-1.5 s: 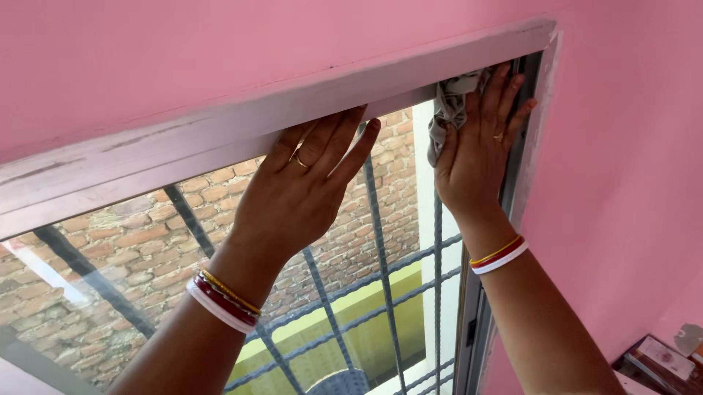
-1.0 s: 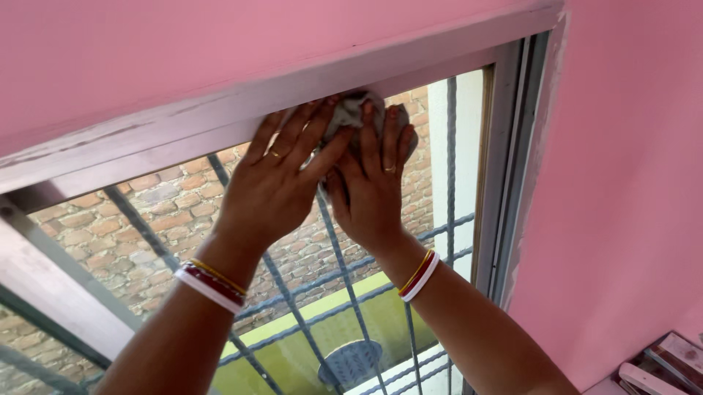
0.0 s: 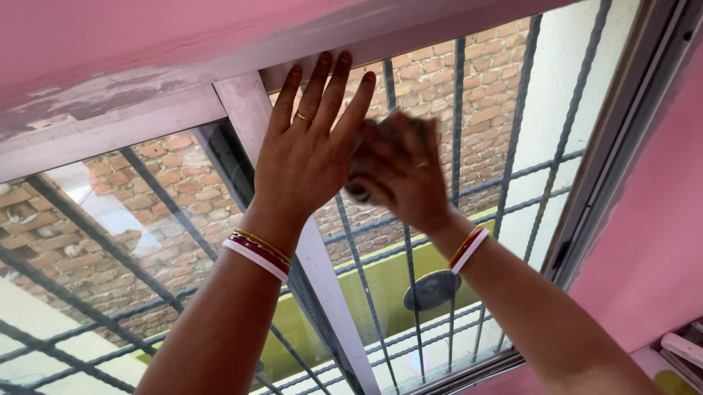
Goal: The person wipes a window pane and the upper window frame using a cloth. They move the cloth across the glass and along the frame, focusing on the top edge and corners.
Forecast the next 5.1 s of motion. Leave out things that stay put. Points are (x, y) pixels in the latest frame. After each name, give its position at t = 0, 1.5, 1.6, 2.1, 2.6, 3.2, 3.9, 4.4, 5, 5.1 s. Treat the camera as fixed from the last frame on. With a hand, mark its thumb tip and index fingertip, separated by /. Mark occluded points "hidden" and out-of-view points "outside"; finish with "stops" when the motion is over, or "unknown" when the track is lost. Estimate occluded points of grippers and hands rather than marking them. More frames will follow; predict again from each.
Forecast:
grey cleaning cloth: (393, 154) (417, 143) (458, 112) (451, 120) (472, 85) (332, 142) (85, 87) (5, 123) outside outside
left hand: (344, 123)/(370, 72) (403, 145)/(409, 95) (394, 134)/(402, 93) (414, 156)/(402, 96) (334, 154)/(365, 111) (293, 133)/(292, 73) (126, 90)/(51, 20) (62, 139)/(24, 68) outside outside
right hand: (357, 180)/(355, 159) (377, 188)/(369, 161) (426, 139)/(425, 109) (423, 145)/(423, 107) (448, 102)/(451, 69) (301, 170)/(284, 150) (219, 136)/(204, 84) (148, 171)/(143, 93) (2, 191)/outside (22, 181)/outside

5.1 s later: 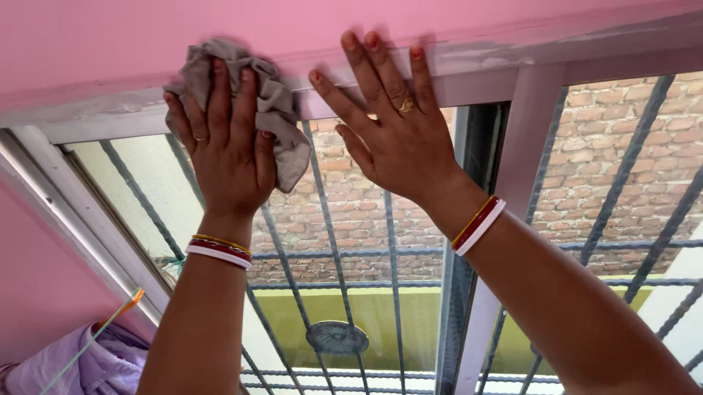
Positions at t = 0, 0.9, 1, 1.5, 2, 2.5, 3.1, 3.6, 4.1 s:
grey cleaning cloth: (236, 108) (114, 145) (118, 137) (159, 175) (168, 151) (294, 161) (339, 155) (308, 149) (420, 152)
left hand: (267, 121)/(249, 69) (149, 151)/(88, 118) (153, 149)/(98, 108) (175, 193)/(153, 150) (185, 149)/(146, 110) (325, 185)/(319, 138) (371, 167)/(336, 128) (331, 143)/(283, 116) (459, 176)/(456, 139)
right hand: (340, 126)/(323, 73) (181, 179)/(154, 130) (185, 179)/(161, 129) (194, 153)/(159, 114) (376, 164)/(342, 128) (388, 153)/(358, 133) (385, 162)/(366, 133) (478, 159)/(485, 98) (452, 152)/(441, 100)

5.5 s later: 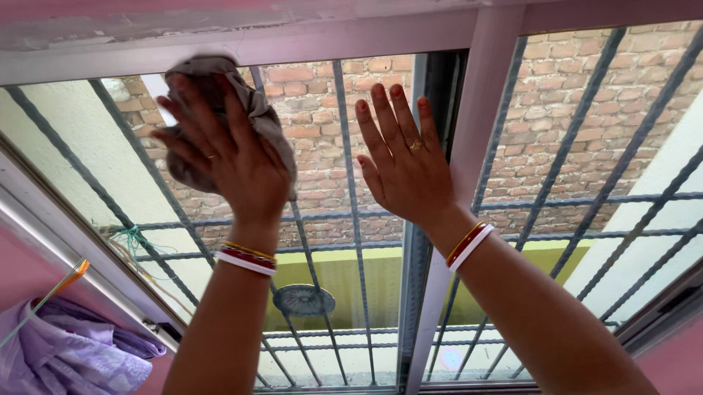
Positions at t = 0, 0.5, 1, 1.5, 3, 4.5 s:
grey cleaning cloth: (225, 126) (259, 204) (201, 170) (3, 142) outside (77, 56)
left hand: (263, 124)/(234, 80) (299, 209)/(306, 178) (238, 167)/(219, 125) (50, 143)/(14, 91) (51, 153)/(38, 101) (152, 54)/outside
right hand: (359, 153)/(360, 103) (318, 172)/(284, 144) (258, 144)/(226, 104) (160, 172)/(84, 153) (94, 186)/(51, 148) (154, 166)/(120, 126)

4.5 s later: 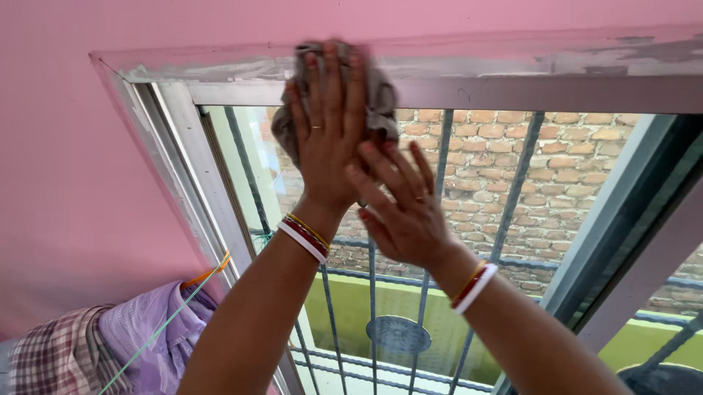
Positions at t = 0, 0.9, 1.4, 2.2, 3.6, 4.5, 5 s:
grey cleaning cloth: (335, 112) (322, 103) (454, 94) (328, 143) (571, 122) (554, 108) (525, 93)
left hand: (386, 116)/(354, 58) (363, 122)/(367, 70) (481, 153)/(534, 104) (354, 147)/(360, 112) (427, 103)/(463, 68) (420, 99)/(459, 72) (418, 96)/(458, 70)
right hand: (353, 205)/(344, 170) (407, 181)/(400, 148) (419, 177)/(414, 144) (422, 181)/(425, 150) (552, 138)/(538, 110) (515, 138)/(500, 122) (516, 114)/(529, 77)

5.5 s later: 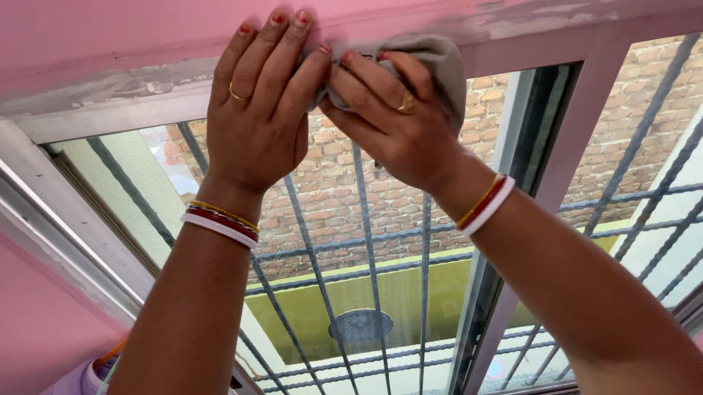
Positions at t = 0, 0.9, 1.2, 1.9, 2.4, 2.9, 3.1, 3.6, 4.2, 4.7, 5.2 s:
grey cleaning cloth: (401, 82) (406, 74) (587, 79) (587, 56) (502, 57) (499, 59) (500, 56) (504, 59) (513, 59) stops
left hand: (298, 80)/(322, 41) (295, 86)/(318, 45) (293, 82)/(313, 46) (411, 77)/(425, 38) (401, 62)/(388, 42) (403, 59)/(380, 52) (412, 55)/(368, 46) (408, 64)/(368, 67) (413, 57)/(358, 40) (414, 64)/(385, 39) (424, 60)/(397, 50)
right hand: (339, 109)/(319, 96) (376, 118)/(343, 84) (556, 95)/(544, 55) (537, 100)/(508, 62) (468, 96)/(430, 69) (467, 95)/(425, 66) (466, 91)/(425, 58) (465, 93)/(431, 60) (466, 93)/(441, 60) (477, 92)/(454, 61) (479, 85)/(453, 59)

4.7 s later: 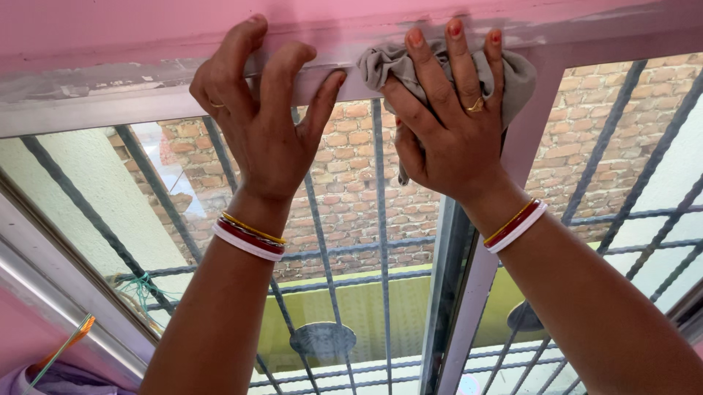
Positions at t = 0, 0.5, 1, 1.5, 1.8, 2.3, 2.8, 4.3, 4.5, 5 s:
grey cleaning cloth: (450, 82) (444, 81) (447, 83) (449, 81) (339, 86) (419, 77) (394, 81) (534, 74) (605, 94) (553, 105)
left hand: (341, 81)/(307, 56) (353, 78)/(325, 67) (358, 78)/(341, 70) (352, 100)/(319, 53) (288, 112)/(211, 46) (264, 99)/(219, 34) (242, 96)/(232, 35) (355, 105)/(357, 70) (360, 107)/(365, 75) (386, 103)/(393, 78)
right hand: (410, 110)/(385, 79) (410, 104)/(381, 78) (414, 106)/(383, 80) (413, 108)/(382, 75) (317, 125)/(279, 88) (381, 103)/(370, 48) (355, 100)/(335, 53) (499, 101)/(489, 64) (568, 108)/(565, 85) (514, 120)/(524, 82)

